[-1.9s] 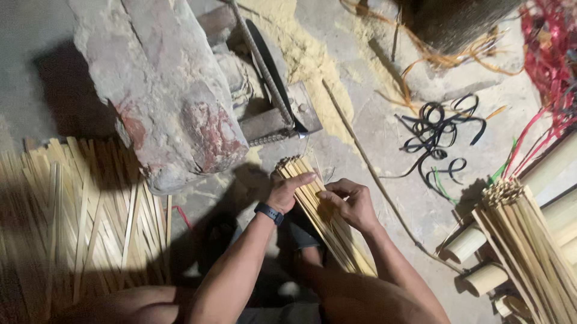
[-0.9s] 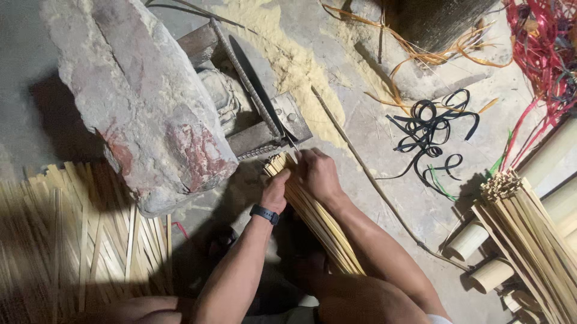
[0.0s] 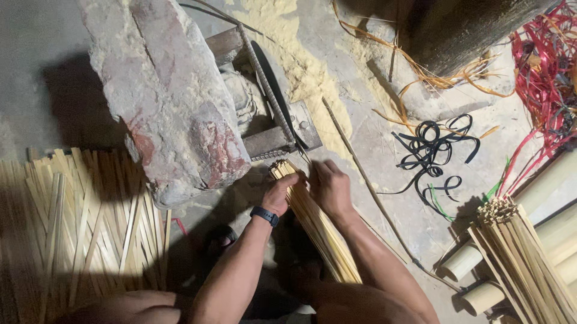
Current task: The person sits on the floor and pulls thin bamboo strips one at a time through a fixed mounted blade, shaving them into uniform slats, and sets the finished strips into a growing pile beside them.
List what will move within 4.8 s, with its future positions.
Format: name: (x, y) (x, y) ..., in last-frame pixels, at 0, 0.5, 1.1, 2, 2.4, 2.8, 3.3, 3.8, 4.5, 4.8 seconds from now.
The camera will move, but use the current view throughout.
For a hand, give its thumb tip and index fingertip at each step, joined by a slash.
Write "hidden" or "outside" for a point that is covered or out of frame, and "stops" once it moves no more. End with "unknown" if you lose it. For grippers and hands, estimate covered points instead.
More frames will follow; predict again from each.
thin bamboo strip: (332, 198) (360, 204) stops
right hand: (314, 174)/(314, 169) (324, 196)/(324, 188) (313, 170)/(311, 163) (318, 178)/(321, 179) (317, 174)/(318, 171) (315, 177)/(316, 168) (319, 195)/(321, 189) (307, 166)/(308, 156) (318, 174)/(314, 169) (315, 173)/(312, 163)

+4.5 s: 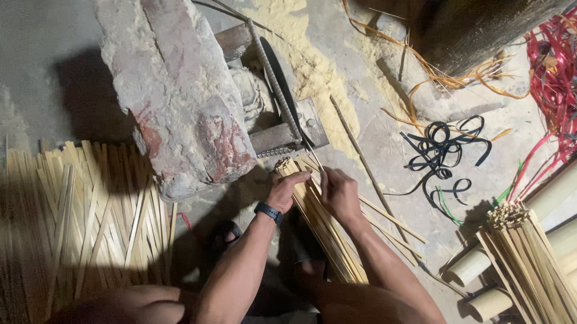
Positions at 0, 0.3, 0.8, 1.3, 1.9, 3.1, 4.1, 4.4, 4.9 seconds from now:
right hand: (324, 173)/(321, 168) (322, 172)/(319, 162) (336, 185)/(334, 172) (319, 172)/(318, 160) (332, 188)/(330, 181) (320, 169)/(317, 154) (332, 189)/(330, 173) (331, 191)/(330, 178) (327, 185)/(324, 164)

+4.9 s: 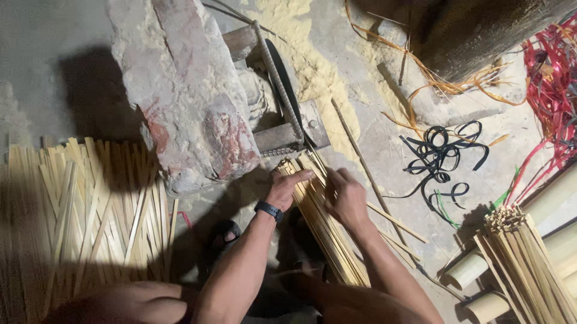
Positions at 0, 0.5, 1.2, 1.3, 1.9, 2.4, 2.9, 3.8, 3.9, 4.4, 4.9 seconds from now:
bundle of bamboo strips: (324, 222) (327, 221) (323, 221) (323, 221) (324, 221) (320, 223) (319, 226) (309, 227) (313, 228) (303, 225) (312, 223)
left hand: (309, 174)/(307, 170) (310, 174)/(309, 165) (305, 174)/(294, 169) (304, 173)/(289, 170) (306, 176)/(306, 170) (304, 170)/(292, 171) (301, 177)/(305, 171) (298, 181)/(296, 173) (301, 182)/(300, 175) (289, 182)/(291, 169) (301, 185)/(301, 170)
right hand: (328, 185)/(325, 166) (351, 208)/(348, 200) (317, 172)/(317, 167) (320, 174)/(319, 167) (337, 191)/(334, 187) (318, 164)/(316, 164) (330, 190)/(328, 185) (325, 202)/(331, 194) (331, 212)/(339, 201) (302, 182)/(312, 178) (323, 219)/(325, 216)

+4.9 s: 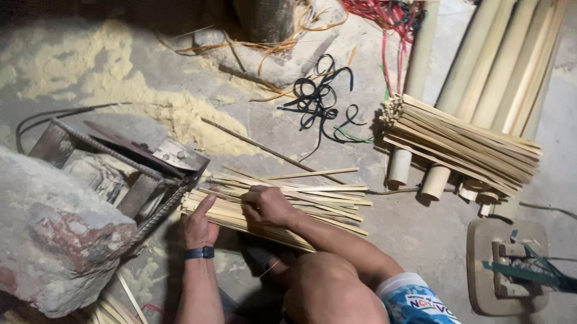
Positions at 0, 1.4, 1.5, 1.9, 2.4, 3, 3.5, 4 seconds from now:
bundle of bamboo strips: (247, 219) (255, 213) (250, 212) (254, 211) (255, 208) (246, 195) (234, 187) (255, 201)
left hand: (213, 197)/(207, 186) (217, 186)/(216, 179) (214, 187)/(213, 178) (216, 185)/(214, 177) (217, 184)/(217, 177) (212, 170)/(219, 165) (218, 164)/(224, 156) (217, 175)/(225, 169)
right hand: (247, 209)/(248, 206) (242, 195)/(241, 193) (242, 196)/(240, 192) (236, 189)/(234, 184) (233, 183)/(227, 177) (234, 171)/(229, 162) (242, 163)/(241, 160) (223, 172)/(223, 171)

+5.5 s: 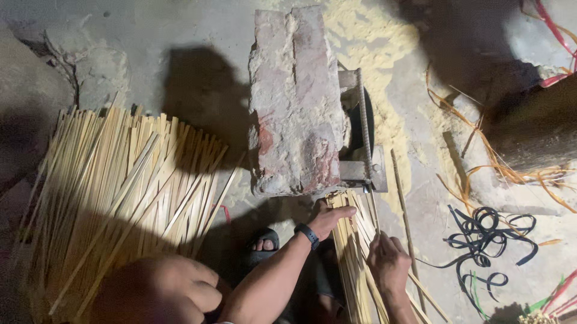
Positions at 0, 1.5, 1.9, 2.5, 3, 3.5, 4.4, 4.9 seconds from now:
left hand: (356, 209)/(357, 206) (364, 211)/(366, 204) (354, 212)/(332, 205) (353, 211)/(354, 207) (357, 216)/(359, 208) (355, 214)/(357, 210) (346, 207)/(350, 206) (355, 214)/(338, 204)
right hand: (379, 235)/(378, 234) (369, 244)/(368, 234) (376, 244)/(374, 236) (369, 210)/(367, 214) (374, 230)/(374, 225) (374, 244)/(380, 234) (370, 213)/(368, 209) (373, 232)/(371, 226)

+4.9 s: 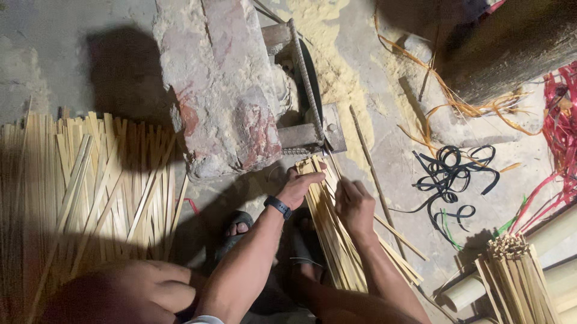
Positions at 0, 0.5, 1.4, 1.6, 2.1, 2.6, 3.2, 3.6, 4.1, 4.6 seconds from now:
left hand: (324, 175)/(308, 169) (326, 176)/(325, 171) (324, 177)/(326, 176) (319, 175)/(312, 173) (326, 178)/(328, 171) (325, 183)/(320, 178) (322, 180)/(318, 171) (328, 177)/(326, 175) (320, 180)/(291, 172) (326, 181)/(328, 171)
right hand: (341, 188)/(338, 183) (340, 201)/(340, 191) (344, 202)/(342, 191) (338, 178)/(335, 168) (340, 198)/(338, 191) (339, 195)/(344, 179) (337, 176)/(331, 174) (342, 195)/(346, 183) (334, 183)/(334, 170) (345, 198)/(339, 196)

